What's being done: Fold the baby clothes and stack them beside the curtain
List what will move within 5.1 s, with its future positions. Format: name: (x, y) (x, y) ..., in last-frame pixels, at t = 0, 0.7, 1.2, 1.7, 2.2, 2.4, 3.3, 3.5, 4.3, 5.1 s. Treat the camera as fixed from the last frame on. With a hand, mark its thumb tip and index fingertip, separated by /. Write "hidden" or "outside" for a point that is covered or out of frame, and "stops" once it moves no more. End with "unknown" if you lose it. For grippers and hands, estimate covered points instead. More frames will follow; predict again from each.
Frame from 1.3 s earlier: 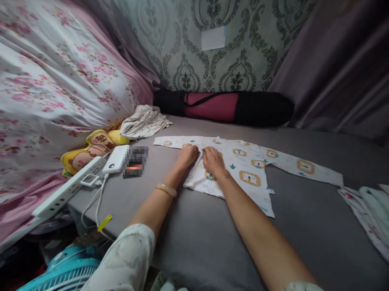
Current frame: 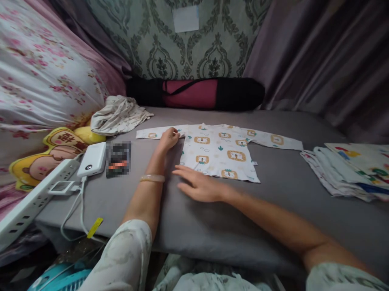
left hand: (179, 134)/(180, 133) (189, 169)/(193, 162) (194, 159)/(196, 156) (213, 163)/(210, 151) (213, 166)/(205, 154) (219, 154)/(215, 149) (225, 161)/(218, 149) (223, 156)/(216, 147) (219, 156)/(206, 147) (222, 159)/(216, 150)
right hand: (182, 181)/(174, 171) (250, 174)/(250, 167) (247, 167)/(245, 162) (218, 164)/(216, 153) (231, 163)/(234, 153) (224, 149)/(225, 143) (220, 130)/(225, 125) (220, 131)/(225, 125) (197, 130)/(198, 124) (221, 141)/(216, 139)

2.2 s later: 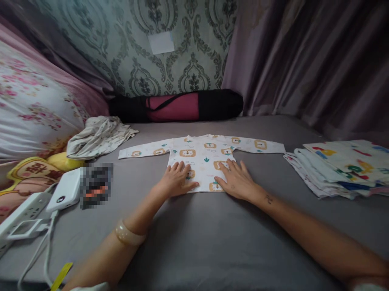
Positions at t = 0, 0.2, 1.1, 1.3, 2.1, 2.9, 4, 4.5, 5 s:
left hand: (199, 180)/(191, 168) (204, 166)/(201, 161) (211, 173)/(204, 160) (208, 168)/(201, 159) (204, 168)/(192, 159) (208, 171)/(201, 161) (212, 164)/(211, 163) (227, 141)/(229, 140) (234, 148)/(231, 138)
right hand: (217, 174)/(219, 163) (209, 160)/(210, 154) (205, 140)/(210, 134) (205, 141)/(210, 135) (182, 143)/(183, 137) (205, 152)/(201, 150) unknown

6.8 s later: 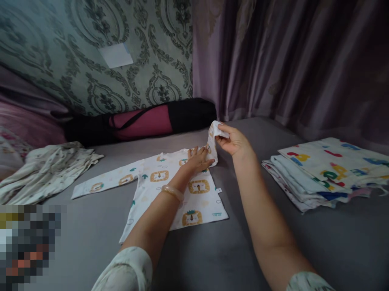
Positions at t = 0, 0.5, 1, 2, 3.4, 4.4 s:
left hand: (215, 160)/(210, 149) (166, 145)/(175, 152) (165, 157)/(163, 159) (156, 163)/(150, 153) (159, 173)/(162, 169) (163, 175)/(162, 167)
right hand: (217, 126)/(221, 121) (183, 141)/(183, 135) (215, 134)/(207, 134) (191, 159)/(195, 150) (210, 192)/(205, 190) (169, 161)/(176, 153)

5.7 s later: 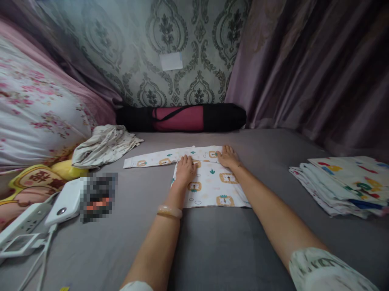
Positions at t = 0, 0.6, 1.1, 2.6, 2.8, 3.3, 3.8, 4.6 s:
left hand: (195, 164)/(189, 157) (195, 164)/(192, 154) (197, 165)/(197, 159) (135, 163)/(130, 163) unknown
right hand: (218, 151)/(224, 146) (220, 148)/(223, 142) (212, 151)/(214, 145) (182, 153)/(179, 153) (177, 157)/(178, 154) (172, 162)/(177, 150) (195, 144)/(191, 145) unknown

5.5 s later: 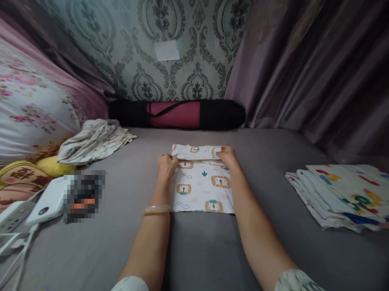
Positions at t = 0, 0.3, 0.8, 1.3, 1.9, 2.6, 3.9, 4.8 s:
left hand: (173, 158)/(174, 159) (174, 156)/(174, 161) (172, 156)/(170, 160) (170, 158)/(169, 162) (169, 156)/(169, 153) (184, 151)/(182, 146) (197, 155)/(197, 148) (187, 153)/(181, 147)
right hand: (217, 153)/(217, 150) (218, 153)/(218, 149) (197, 147)/(195, 148) (172, 144)/(175, 144) (180, 147)/(179, 144) (185, 157)/(187, 150) (200, 155)/(199, 147) (208, 153)/(215, 145)

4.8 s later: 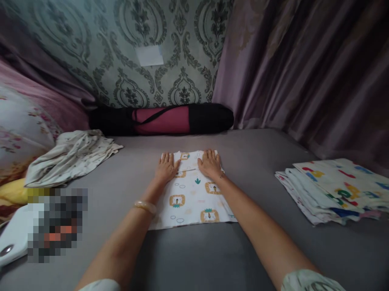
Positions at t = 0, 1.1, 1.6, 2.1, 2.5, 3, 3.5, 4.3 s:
white lion-print baby shirt: (192, 187) (192, 188) (192, 188) (193, 187) (192, 189) (192, 189) (191, 189) (193, 203)
left hand: (178, 163)/(171, 156) (186, 167)/(181, 158) (180, 166)/(174, 158) (191, 176)/(189, 165) (167, 220)/(173, 201) (158, 229)/(160, 227) (154, 226)/(163, 219) (136, 242)/(152, 230)
right hand: (200, 160)/(206, 152) (199, 162)/(202, 154) (200, 165)/(201, 156) (198, 173)/(196, 163) (230, 218)/(221, 201) (236, 220)/(227, 220) (235, 215)/(223, 214) (259, 230)/(233, 228)

